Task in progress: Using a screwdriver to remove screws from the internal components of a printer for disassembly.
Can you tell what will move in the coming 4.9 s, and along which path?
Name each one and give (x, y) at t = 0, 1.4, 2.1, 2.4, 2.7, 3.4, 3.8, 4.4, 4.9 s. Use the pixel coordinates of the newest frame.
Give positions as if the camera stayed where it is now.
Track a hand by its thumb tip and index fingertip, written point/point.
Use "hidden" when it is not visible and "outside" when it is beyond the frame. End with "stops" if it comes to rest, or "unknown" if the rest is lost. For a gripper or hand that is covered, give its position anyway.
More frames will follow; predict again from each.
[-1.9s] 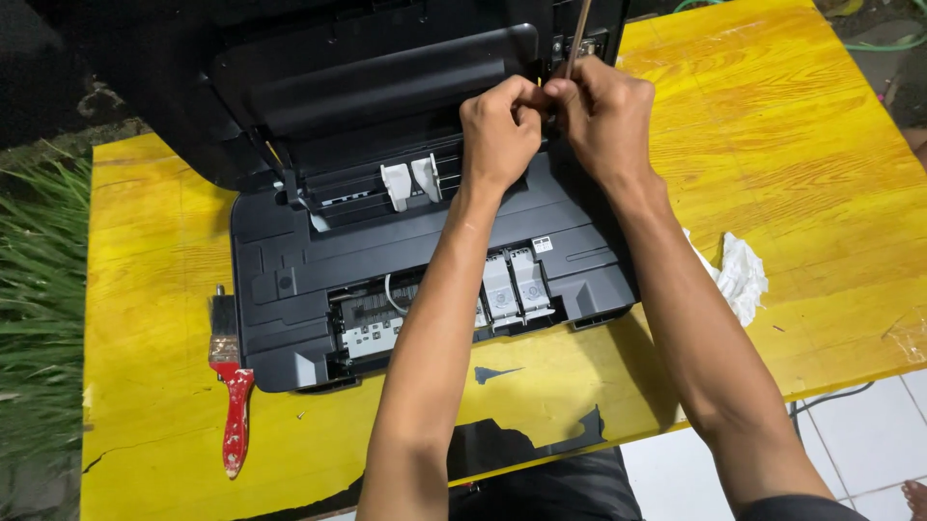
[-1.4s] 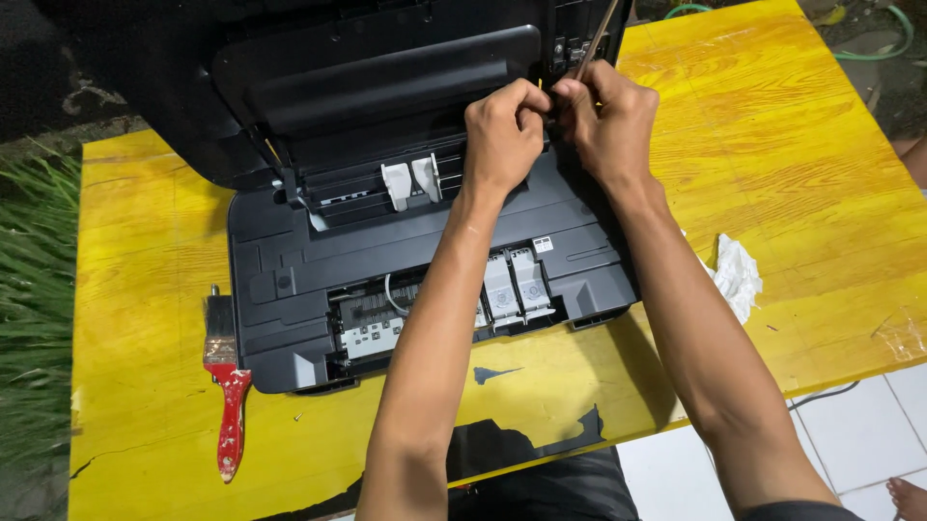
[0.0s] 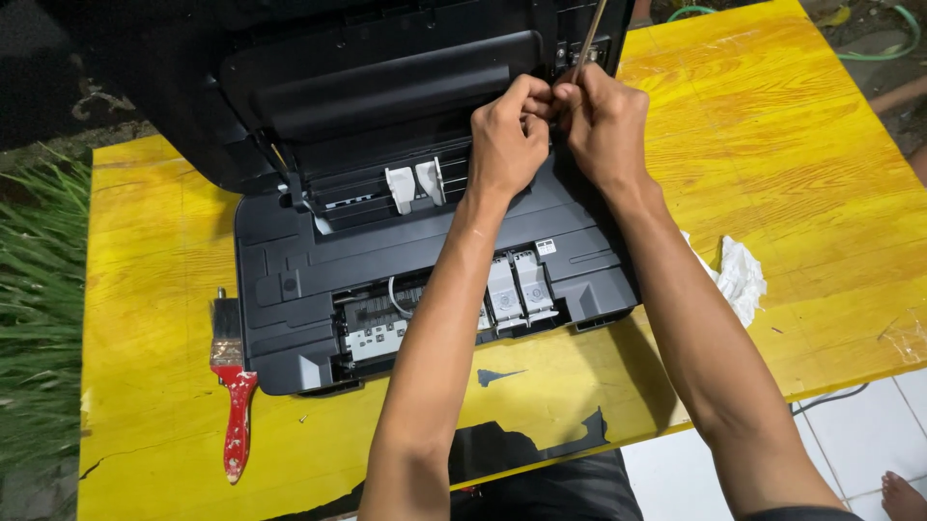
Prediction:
long screwdriver with yellow handle: (594, 26) (572, 49) (568, 64) (564, 66) (572, 46) (582, 30) (584, 33) (593, 34) (592, 33)
left hand: (528, 118)/(550, 98) outside/(612, 3) (598, 14)/(585, 17) (605, 18)/(577, 21) (610, 24)/(579, 22) (582, 69)/(585, 55) (589, 73)/(584, 65) (584, 75)/(589, 66) (590, 82)/(584, 77)
right hand: (567, 78)/(568, 101) (553, 91)/(565, 96) (564, 96)/(567, 113) (557, 96)/(557, 97) (562, 92)/(575, 99) (583, 98)/(581, 118) (561, 96)/(572, 99) (577, 95)/(573, 102) (562, 95)/(570, 95)

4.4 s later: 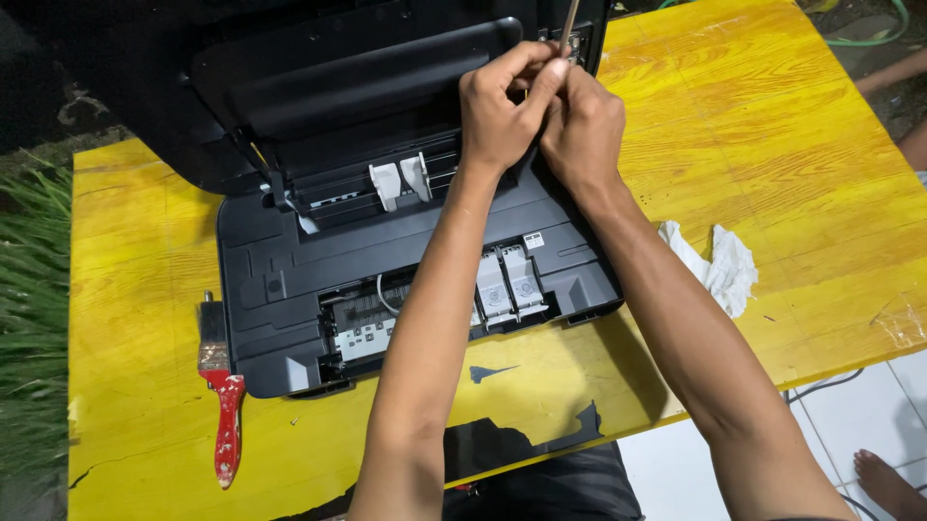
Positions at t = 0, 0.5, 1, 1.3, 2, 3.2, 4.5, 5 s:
left hand: (561, 63)/(565, 54) (567, 71)/(561, 66) (571, 73)/(548, 72) (564, 73)/(563, 62) (560, 80)/(561, 48) (569, 79)/(553, 72) (553, 86)/(555, 72) (563, 81)/(545, 85)
right hand: (557, 85)/(553, 92) (541, 85)/(550, 85) (548, 80)/(567, 103) (566, 87)/(567, 107) (555, 81)/(565, 114) (539, 93)/(551, 105) (546, 92)/(560, 114) (543, 94)/(559, 103)

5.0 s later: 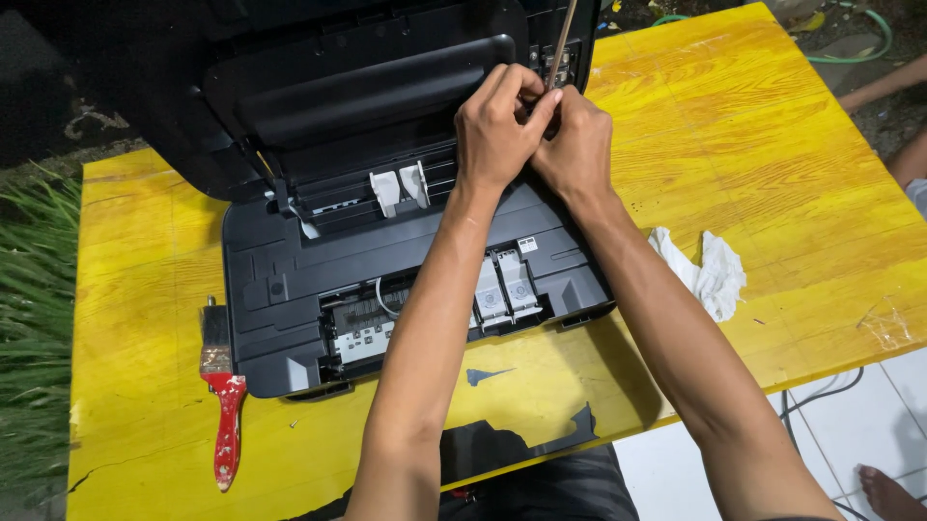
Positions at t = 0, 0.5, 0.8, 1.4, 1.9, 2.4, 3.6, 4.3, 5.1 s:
long screwdriver with yellow handle: (565, 32) (567, 31) (567, 32) (575, 32) (693, 45) (656, 58) (441, 311) (435, 347) (440, 351)
small metal screw: hidden hidden hidden hidden hidden (512, 124) (305, 408) (278, 422) (273, 424)
left hand: (555, 92)/(538, 97) (551, 92)/(543, 95) (557, 89)/(538, 93) (549, 89)/(550, 78) (509, 92)/(533, 96) (512, 133)/(511, 121) (300, 410)/(295, 404) (277, 425)/(273, 422) (291, 414)/(268, 406)
right hand: (537, 105)/(552, 114) (530, 111)/(543, 106) (551, 112)/(548, 107) (547, 92)/(560, 120) (592, 77)/(592, 80) (573, 82)/(577, 86) (317, 395)/(339, 379) (309, 421)/(324, 412) (317, 415)/(332, 406)

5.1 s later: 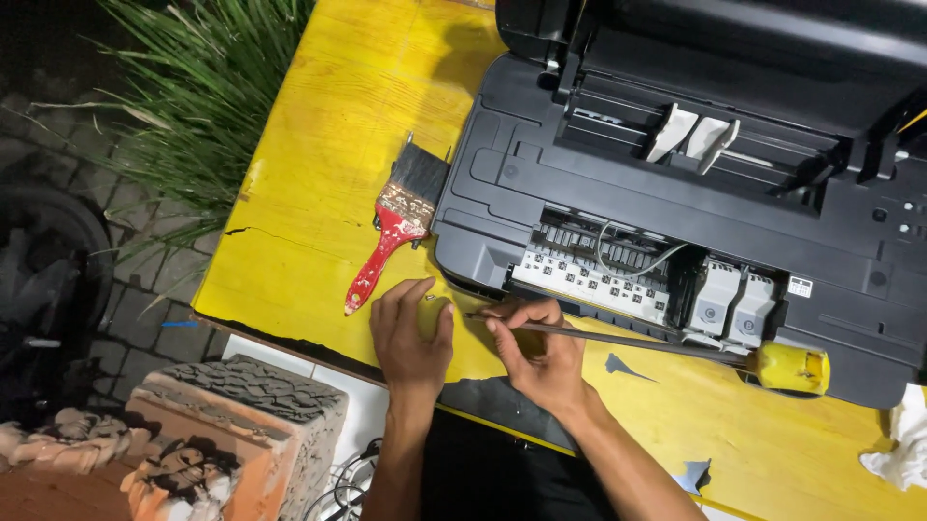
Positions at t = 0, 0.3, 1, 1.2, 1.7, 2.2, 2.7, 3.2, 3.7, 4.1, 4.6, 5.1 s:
long screwdriver with yellow handle: (659, 347) (680, 346) (808, 336) (820, 320) (887, 315) outside outside outside outside outside outside outside
left hand: (450, 300)/(433, 278) (476, 315)/(438, 275) (513, 297)/(475, 235) (519, 293)/(481, 240) (501, 322)/(459, 248) (562, 48)/(589, 30) outside outside outside outside outside outside
right hand: (488, 323)/(509, 325) (505, 325)/(524, 328) (608, 333)/(634, 336) (616, 333)/(642, 333) (643, 336)/(677, 333) (579, 70)/(601, 55) (559, 38)/outside (553, 63)/(562, 43) (550, 47)/(557, 47) (556, 46)/(561, 51) (550, 41)/(557, 42) (547, 46)/(555, 45)

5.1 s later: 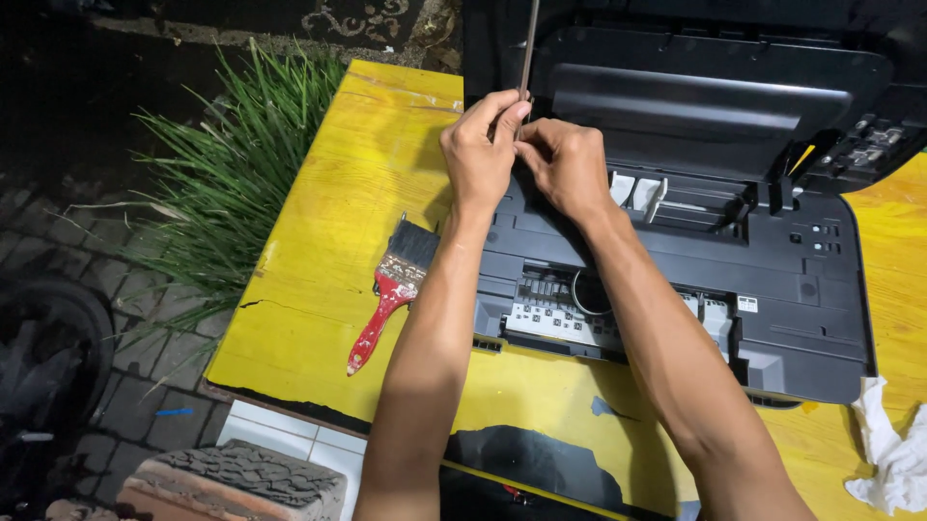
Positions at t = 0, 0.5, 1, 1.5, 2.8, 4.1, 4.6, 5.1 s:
long screwdriver with yellow handle: (530, 41) (529, 52) (527, 50) (521, 62) (522, 65) (533, 53) (526, 51) (518, 60)
left hand: (524, 104)/(522, 99) (526, 107)/(516, 114) (529, 100)/(539, 87) (525, 107)/(529, 105) (534, 108)/(512, 120) (545, 91)/(540, 85) (541, 87)/(521, 89) (533, 90)/(530, 75)
right hand: (513, 143)/(519, 142) (520, 144)/(526, 155) (512, 145)/(529, 152) (521, 138)/(530, 152) (533, 144)/(532, 156) (516, 140)/(525, 152) (511, 144)/(525, 139) (517, 135)/(526, 141)

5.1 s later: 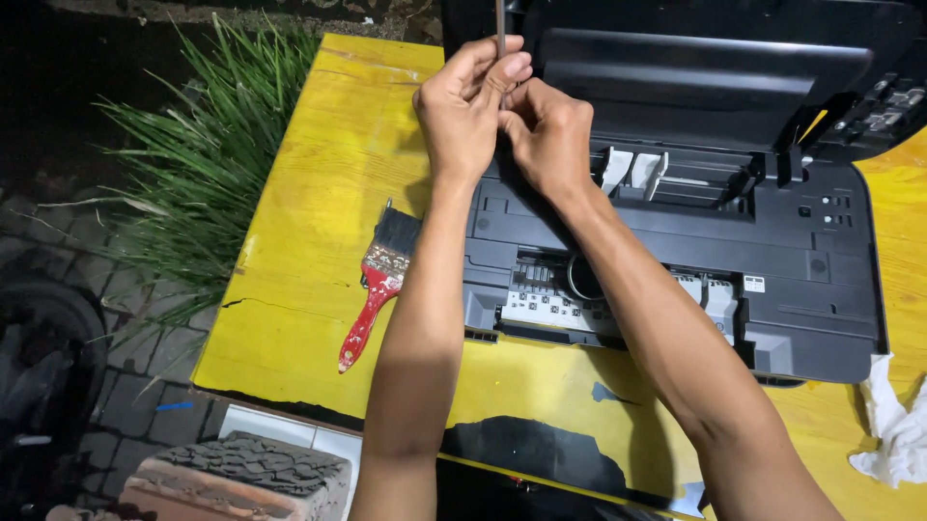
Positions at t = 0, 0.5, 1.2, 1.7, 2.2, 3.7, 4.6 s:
left hand: (519, 60)/(515, 42) (520, 61)/(515, 43) (520, 60)/(517, 45) (522, 62)/(517, 42) (527, 62)/(525, 42) (518, 55)/(541, 46) (528, 50)/(538, 52)
right hand: (504, 111)/(514, 118) (501, 114)/(513, 120) (506, 113)/(517, 120) (506, 110)/(515, 117) (509, 111)/(515, 115) (492, 110)/(502, 85) (504, 111)/(518, 122)

